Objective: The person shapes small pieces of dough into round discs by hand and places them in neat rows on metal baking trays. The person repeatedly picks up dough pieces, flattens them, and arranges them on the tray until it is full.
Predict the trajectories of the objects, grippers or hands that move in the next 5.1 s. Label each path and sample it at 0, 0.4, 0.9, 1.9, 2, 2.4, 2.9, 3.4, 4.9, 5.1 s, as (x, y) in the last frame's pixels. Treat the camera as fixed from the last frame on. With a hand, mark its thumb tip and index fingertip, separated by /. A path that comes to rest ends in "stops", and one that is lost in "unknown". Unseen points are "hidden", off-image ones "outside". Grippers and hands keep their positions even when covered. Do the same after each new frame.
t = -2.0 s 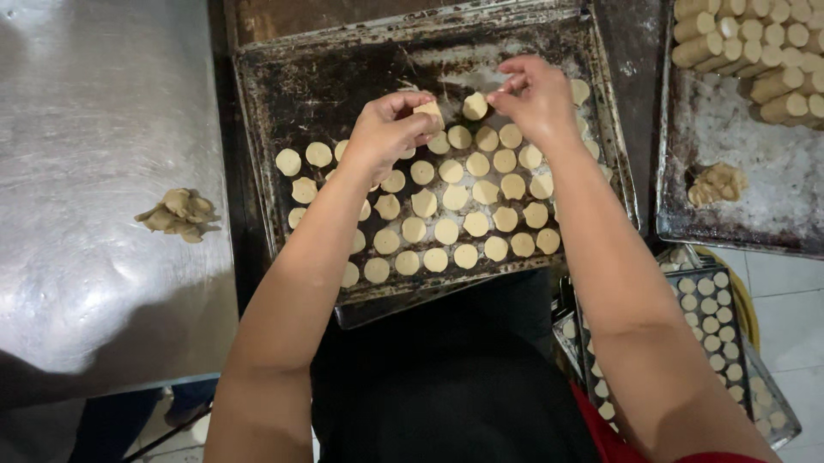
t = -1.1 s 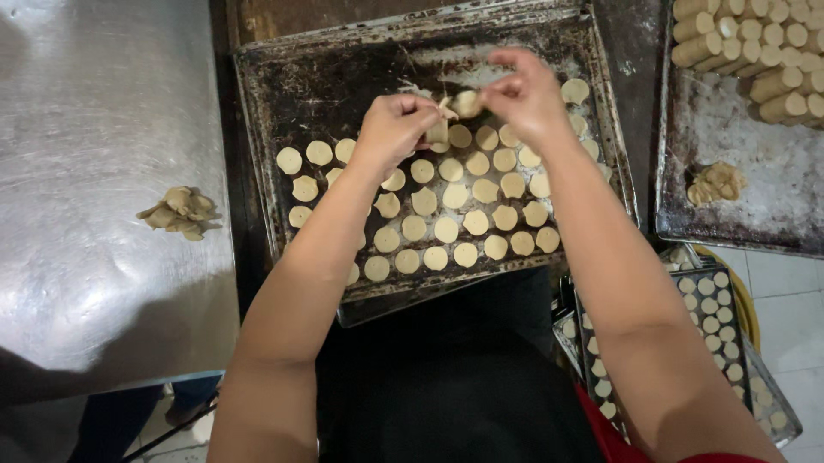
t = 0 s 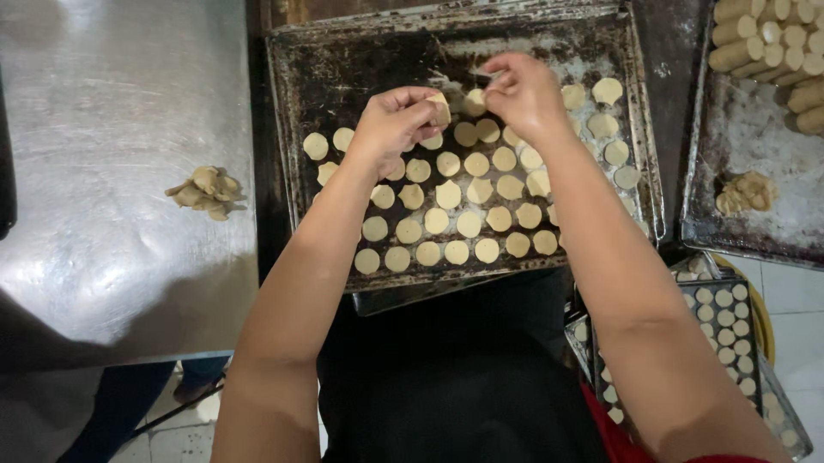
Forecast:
short stack of sliced dough: (438, 109) (420, 105) (407, 109) (363, 109) (366, 107) (352, 103) (326, 113) (299, 116) (304, 74) (317, 68)
round dough disc: (475, 102) hidden hidden hidden hidden hidden (452, 124) stops
left hand: (435, 104)/(440, 96) (420, 106)/(424, 96) (409, 109)/(413, 94) (361, 105)/(361, 93) (362, 105)/(363, 93) (350, 105)/(351, 90) (321, 110)/(323, 96) (292, 110)/(295, 96) (290, 76)/(289, 60) (304, 67)/(307, 50)
right hand: (475, 98)/(479, 70) (442, 98)/(443, 70) (456, 98)/(457, 69) (399, 100)/(398, 69) (392, 102)/(390, 71) (375, 100)/(372, 67) (344, 98)/(344, 68) (333, 97)/(328, 61) (322, 67)/(315, 26) (333, 62)/(330, 24)

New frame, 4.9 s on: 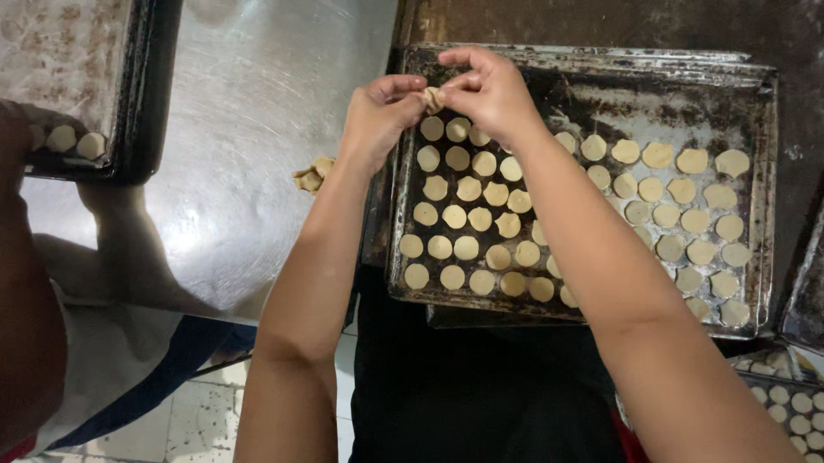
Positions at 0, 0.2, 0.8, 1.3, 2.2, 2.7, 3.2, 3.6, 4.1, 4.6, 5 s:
dark metal baking tray with dough discs: (582, 190) (582, 190) (574, 197) (560, 218) (559, 224) (548, 217) (531, 195) (590, 212) (604, 198) stops
cylindrical stack of sliced dough: hidden hidden hidden outside outside outside outside outside (760, 173) (488, 138) (489, 136)
left hand: (420, 99)/(421, 86) (434, 93)/(438, 80) (420, 324)/(375, 227) (417, 340)/(378, 268) (441, 293)/(415, 211) (427, 276)/(400, 213) (417, 268)/(392, 216) (453, 251)/(439, 206) (539, 175)/(549, 140) (483, 136)/(484, 125) (486, 133)/(487, 124)
right hand: (448, 95)/(449, 61) (457, 92)/(461, 61) (562, 52)/(560, 34) (534, 76)/(546, 80) outside outside outside outside (562, 170)/(518, 144) (506, 127)/(505, 104) (516, 131)/(520, 103)

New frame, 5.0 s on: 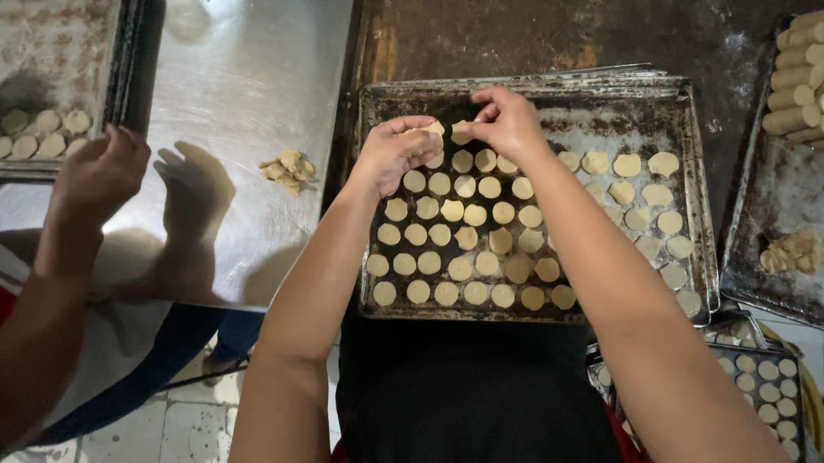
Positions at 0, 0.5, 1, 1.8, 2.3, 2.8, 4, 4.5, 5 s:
cylindrical stack of sliced dough: (431, 135) (463, 129) (489, 131) (533, 129) (565, 126) (596, 121) (620, 123) (636, 116) (634, 109)
left hand: (431, 133)/(432, 123) (459, 130)/(462, 119) (487, 132)/(488, 119) (529, 124)/(532, 116) (556, 124)/(559, 113) (588, 124)/(590, 114) (627, 109)/(631, 111) (632, 107)/(635, 110) (630, 101)/(632, 103)
right hand: (461, 130)/(463, 102) (480, 128)/(481, 105) (509, 126)/(512, 104) (555, 125)/(558, 102) (581, 124)/(587, 102) (614, 125)/(621, 99) (692, 131)/(686, 95) (666, 109)/(685, 64) (659, 104)/(679, 58)

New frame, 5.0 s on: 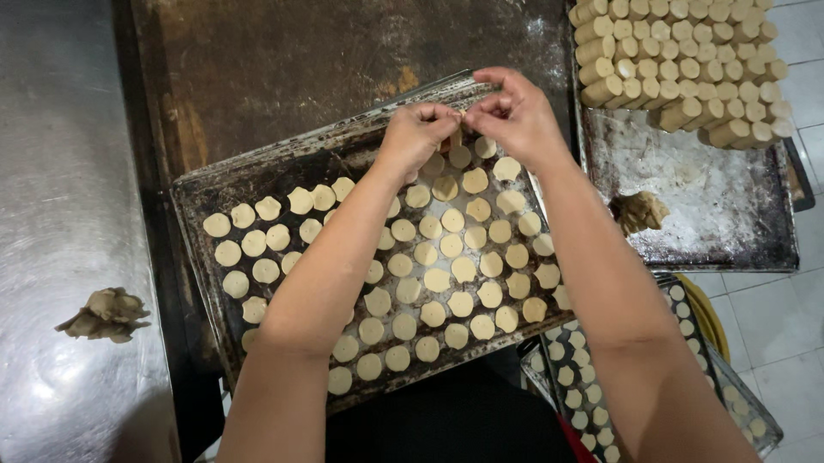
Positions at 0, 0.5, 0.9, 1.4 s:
cylindrical stack of sliced dough: (457, 130) (455, 129) (429, 135) (410, 136)
round dough disc: hidden hidden (461, 123) (430, 128)
left hand: (456, 120)/(458, 121) (451, 115)/(456, 117) (428, 127)/(431, 118) (407, 130)/(410, 121)
right hand: (477, 119)/(478, 79) (478, 120)/(469, 89) (465, 116)/(469, 90) (438, 125)/(439, 100)

